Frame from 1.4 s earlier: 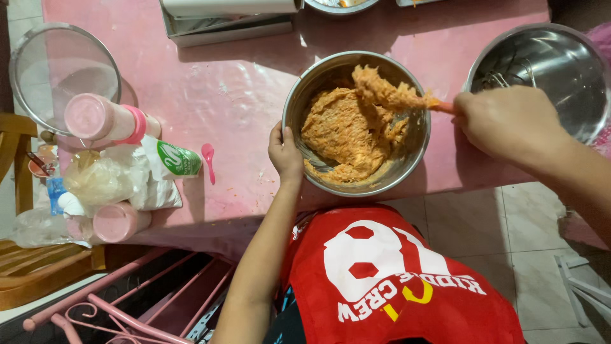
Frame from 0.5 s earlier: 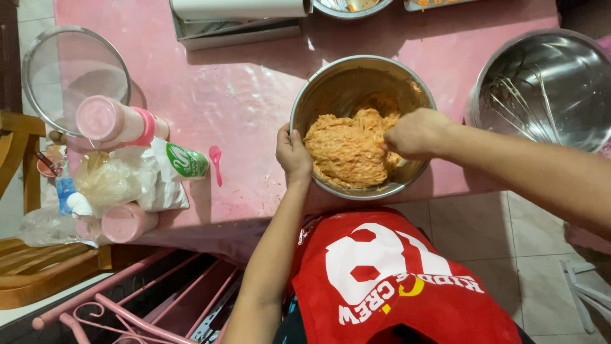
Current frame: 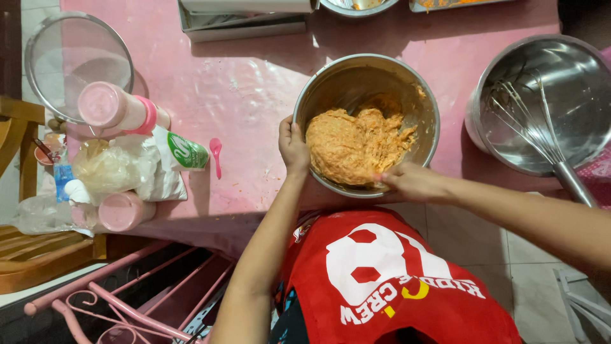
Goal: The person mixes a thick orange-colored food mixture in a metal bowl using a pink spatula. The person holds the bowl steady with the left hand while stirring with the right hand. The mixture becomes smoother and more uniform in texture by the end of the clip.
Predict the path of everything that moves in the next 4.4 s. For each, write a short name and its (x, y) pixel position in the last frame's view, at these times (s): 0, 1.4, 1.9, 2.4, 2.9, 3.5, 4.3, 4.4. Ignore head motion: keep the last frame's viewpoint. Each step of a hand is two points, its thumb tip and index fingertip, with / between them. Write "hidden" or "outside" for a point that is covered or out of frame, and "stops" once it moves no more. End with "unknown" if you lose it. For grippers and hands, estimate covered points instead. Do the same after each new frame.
pink spatula: (379, 178) (457, 128) (434, 111) (408, 129) (417, 145) (428, 139) (345, 95) (364, 78)
left hand: (293, 124)/(296, 115) (295, 127)/(296, 118) (294, 126)/(295, 118) (295, 126)/(296, 118) (294, 126)/(295, 118) (293, 120)/(294, 111) (299, 122)/(298, 112) (309, 131)/(298, 111)
right hand: (383, 178)/(383, 190) (505, 138)/(519, 147) (470, 130)/(492, 138) (422, 150)/(431, 162) (450, 159)/(459, 159) (469, 138)/(464, 136) (355, 97)/(340, 91) (385, 82)/(403, 83)

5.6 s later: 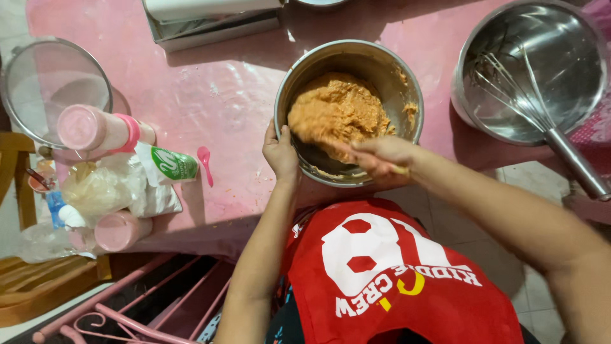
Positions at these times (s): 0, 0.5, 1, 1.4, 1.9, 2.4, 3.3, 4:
pink spatula: (346, 149) (426, 118) (425, 81) (398, 99) (363, 161) (370, 111) (395, 122) (387, 139)
left hand: (285, 125)/(273, 115) (287, 127)/(277, 117) (284, 124)/(279, 105) (284, 122)/(279, 104) (282, 120)/(275, 104) stops
right hand: (356, 142)/(358, 156) (459, 121)/(450, 144) (469, 85)/(471, 89) (427, 86)/(435, 96) (369, 166)/(383, 171) (388, 110)/(380, 127) (414, 138)/(418, 137) (447, 68)/(427, 82)

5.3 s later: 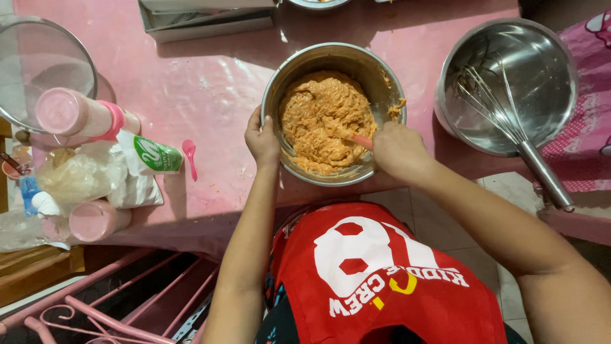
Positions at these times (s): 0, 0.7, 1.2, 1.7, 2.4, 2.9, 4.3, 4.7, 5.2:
pink spatula: (361, 140) (393, 87) (406, 117) (383, 80) (388, 134) (322, 165) (372, 113) (346, 164) (355, 131)
right hand: (368, 150)/(385, 145) (483, 72)/(442, 74) (429, 132)/(479, 146) (439, 69)/(419, 73) (404, 139)/(419, 141) (337, 174)/(343, 188) (381, 115)/(406, 112) (357, 168)/(358, 174) (373, 133)/(358, 139)

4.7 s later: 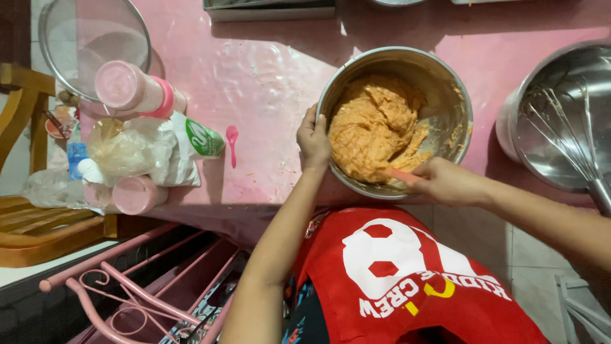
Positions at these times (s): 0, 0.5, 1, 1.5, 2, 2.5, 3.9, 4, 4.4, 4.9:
pink spatula: (401, 176) (417, 142) (484, 153) (456, 90) (395, 96) (442, 160) (398, 147) (410, 154) (471, 91) (440, 178)
right hand: (412, 181)/(410, 187) (435, 147)/(418, 151) (535, 189)/(542, 190) (498, 111)/(498, 107) (407, 90)/(411, 99) (457, 162)/(476, 159) (436, 152)/(432, 145) (458, 157)/(450, 151) (517, 106)/(519, 105) (455, 195)/(468, 206)

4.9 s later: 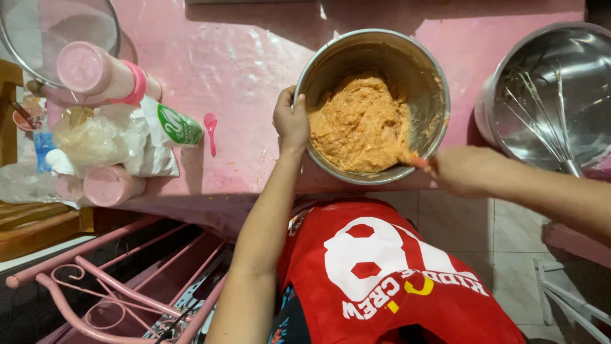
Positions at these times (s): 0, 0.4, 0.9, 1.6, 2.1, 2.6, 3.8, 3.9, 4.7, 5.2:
pink spatula: (414, 161) (361, 164) (431, 110) (456, 81) (414, 147) (361, 136) (438, 65) (427, 60) (403, 140) (432, 81)
right hand: (428, 177)/(441, 188) (367, 166)/(379, 190) (454, 117)/(446, 131) (529, 84)/(509, 97) (430, 150)/(453, 161) (367, 133)/(364, 150) (486, 78)/(474, 87) (464, 64)/(461, 75) (413, 149)/(427, 145) (498, 71)/(486, 80)

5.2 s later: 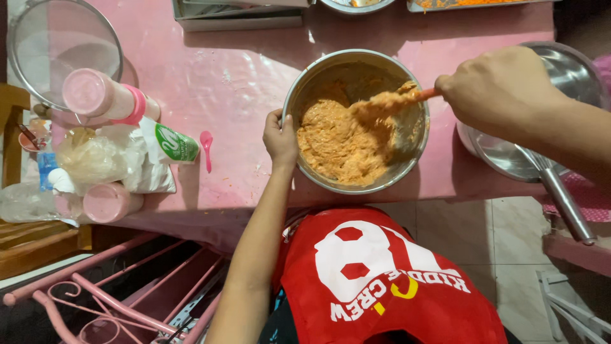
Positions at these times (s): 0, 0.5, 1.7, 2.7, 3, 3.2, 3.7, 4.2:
pink spatula: (411, 97) (403, 138) (407, 125) (346, 126) (395, 151) (431, 133) (405, 129) (453, 154)
right hand: (468, 88)/(460, 96) (422, 135)/(437, 142) (417, 138)/(423, 160) (365, 128)/(374, 128) (436, 159)/(429, 158) (494, 143)/(486, 126) (434, 142)/(454, 161) (487, 171)/(506, 185)

